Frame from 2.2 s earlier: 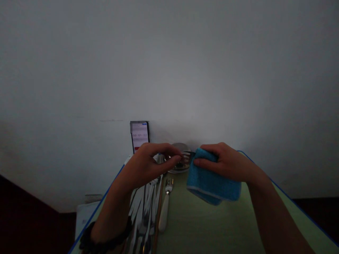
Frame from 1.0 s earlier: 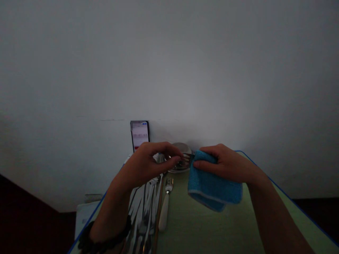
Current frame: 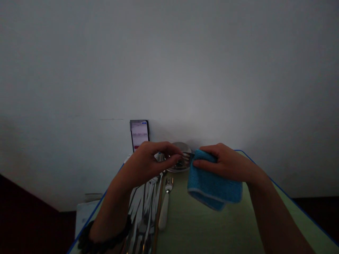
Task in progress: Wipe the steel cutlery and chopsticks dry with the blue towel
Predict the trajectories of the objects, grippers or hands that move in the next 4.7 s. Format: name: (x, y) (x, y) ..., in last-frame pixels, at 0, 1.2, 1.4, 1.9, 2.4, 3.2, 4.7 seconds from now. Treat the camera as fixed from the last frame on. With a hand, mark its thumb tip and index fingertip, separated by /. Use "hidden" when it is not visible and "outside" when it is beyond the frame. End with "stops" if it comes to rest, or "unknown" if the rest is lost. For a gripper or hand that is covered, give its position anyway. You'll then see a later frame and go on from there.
steel fork with white handle: (190, 157) (186, 161) (189, 163) (186, 163) (189, 165) (187, 163) (187, 162)
left hand: (179, 158)/(182, 157) (174, 161)/(176, 164) (178, 166)/(176, 175) (182, 164)/(175, 179) (180, 167)/(175, 178) (184, 165)/(179, 178) (179, 159)/(178, 167)
right hand: (195, 164)/(196, 167) (197, 170)/(198, 168) (198, 172)/(198, 169) (194, 171)/(195, 173) (196, 171)/(198, 171) (194, 171)/(195, 172) (199, 171)/(201, 170)

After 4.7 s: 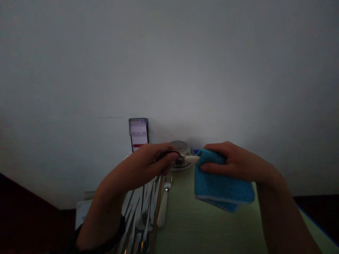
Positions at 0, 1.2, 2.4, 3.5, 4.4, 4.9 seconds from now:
blue towel: (221, 186) (218, 184) (211, 187) (214, 189) (216, 185) (215, 186)
left hand: (179, 156)/(178, 165) (179, 168)/(181, 159) (188, 158)/(186, 159) (185, 157)/(181, 157) (180, 161)/(183, 150) (182, 153)/(175, 168)
right hand: (201, 169)/(203, 168) (200, 167)/(202, 168) (193, 166)/(195, 166) (193, 164)/(194, 167) (197, 167)/(196, 161) (194, 168)/(195, 166)

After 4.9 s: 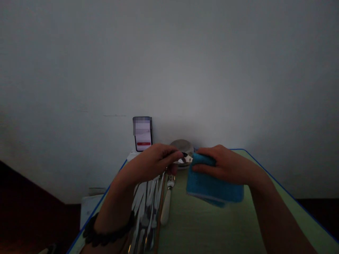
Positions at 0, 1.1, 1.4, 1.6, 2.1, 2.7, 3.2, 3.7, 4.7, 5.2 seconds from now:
blue towel: (213, 186) (218, 190) (214, 191) (216, 192) (214, 193) (220, 190) (216, 190) (220, 192) (211, 222) (211, 222)
steel fork with white handle: (189, 159) (186, 165) (184, 162) (184, 165) (184, 158) (185, 168) (187, 162) (178, 161) (250, 159) (254, 158)
left hand: (184, 155)/(177, 168) (181, 164)/(185, 162) (182, 166)/(177, 174) (176, 166)/(171, 173) (191, 164)/(187, 172) (175, 165)/(171, 172) (187, 164)/(183, 171) (158, 156)/(155, 164) (216, 166)/(213, 167) (222, 175)/(219, 177)
right hand: (195, 169)/(195, 167) (194, 173)/(194, 171) (191, 173)/(189, 171) (193, 172)/(191, 172) (192, 172)/(191, 174) (197, 169)/(195, 171) (194, 169)/(195, 172) (204, 172)/(204, 177) (247, 164)/(245, 159) unknown

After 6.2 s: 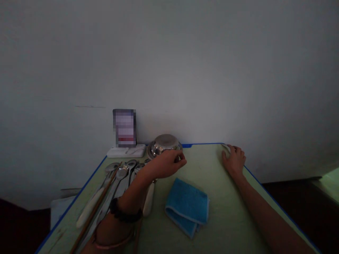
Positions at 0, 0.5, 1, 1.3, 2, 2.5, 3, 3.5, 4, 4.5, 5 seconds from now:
blue towel: (188, 205) (188, 205) (185, 204) (186, 203) (200, 143) (189, 156) (175, 170) (183, 152) (173, 166) (177, 177) (186, 181)
steel fork with white handle: (229, 148) (207, 153) stops
steel fork with white handle: (150, 193) (150, 193) (136, 193) (130, 183) (136, 143) (139, 144) (133, 150) (124, 152) (129, 149) (121, 153) (112, 152)
left hand: (186, 162)/(184, 165) (150, 176)/(143, 178) (150, 192)/(147, 190) (151, 176)/(143, 184) (156, 145)/(160, 150) (152, 153)/(158, 146) (153, 159)/(161, 152) (147, 159)/(154, 152) (152, 156)/(158, 149) (154, 160)/(149, 169) (149, 163)/(140, 171)
right hand: (223, 151)/(228, 145) (166, 165)/(166, 164) (171, 202)/(170, 181) (175, 190)/(171, 181) (201, 125)/(200, 128) (189, 140)/(184, 148) (165, 153)/(163, 146) (175, 138)/(177, 147) (165, 155)/(156, 144) (164, 155)/(161, 156) (169, 159)/(157, 150)

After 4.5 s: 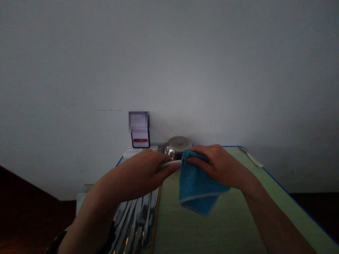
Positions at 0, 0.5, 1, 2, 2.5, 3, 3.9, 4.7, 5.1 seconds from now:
blue towel: (199, 183) (205, 187) (198, 177) (222, 126) (205, 121) (195, 127) (199, 120) (200, 133) (202, 138)
steel fork with white handle: (177, 163) (172, 163) (173, 159) (203, 123) (180, 107) (170, 105) (160, 107) (166, 114) (166, 118)
left hand: (181, 165)/(173, 174) (175, 168)/(164, 175) (177, 164)/(165, 170) (204, 130)/(197, 148) (191, 117)/(186, 124) (187, 118)/(177, 122) (176, 122)/(167, 119) (177, 123)/(174, 127) (176, 127)/(175, 130)
right hand: (190, 160)/(185, 159) (196, 165)/(182, 153) (190, 155)/(187, 155) (217, 120)/(210, 119) (213, 116)/(205, 120) (202, 147)/(201, 116) (222, 118)/(222, 109) (224, 121)/(221, 120) (215, 127)/(209, 129)

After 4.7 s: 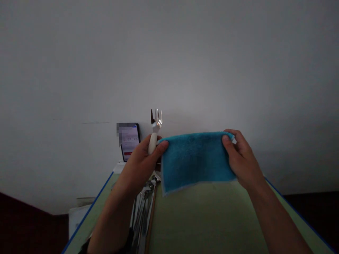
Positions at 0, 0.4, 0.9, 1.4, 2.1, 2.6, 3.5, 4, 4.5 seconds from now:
blue towel: (196, 159) (198, 164) (207, 155) (198, 180) (203, 195) (198, 195) (205, 167) (191, 152) (202, 155)
steel fork with white handle: (154, 135) (155, 138) (178, 164) (172, 173) (175, 180) (172, 180) (185, 171) (185, 167) (183, 156)
left hand: (168, 143)/(165, 147) (168, 147)/(167, 148) (178, 165)/(174, 176) (184, 175)/(184, 178) (181, 183)/(178, 184) (185, 176)/(177, 185) (186, 178)/(185, 184) (188, 175)/(183, 182) (178, 170)/(176, 182)
right hand: (223, 138)/(220, 135) (214, 145)/(207, 145) (205, 161)/(201, 150) (192, 167)/(193, 160) (203, 192)/(183, 175) (193, 180)/(192, 188) (204, 154)/(205, 159) (199, 147)/(195, 148) (213, 142)/(199, 141)

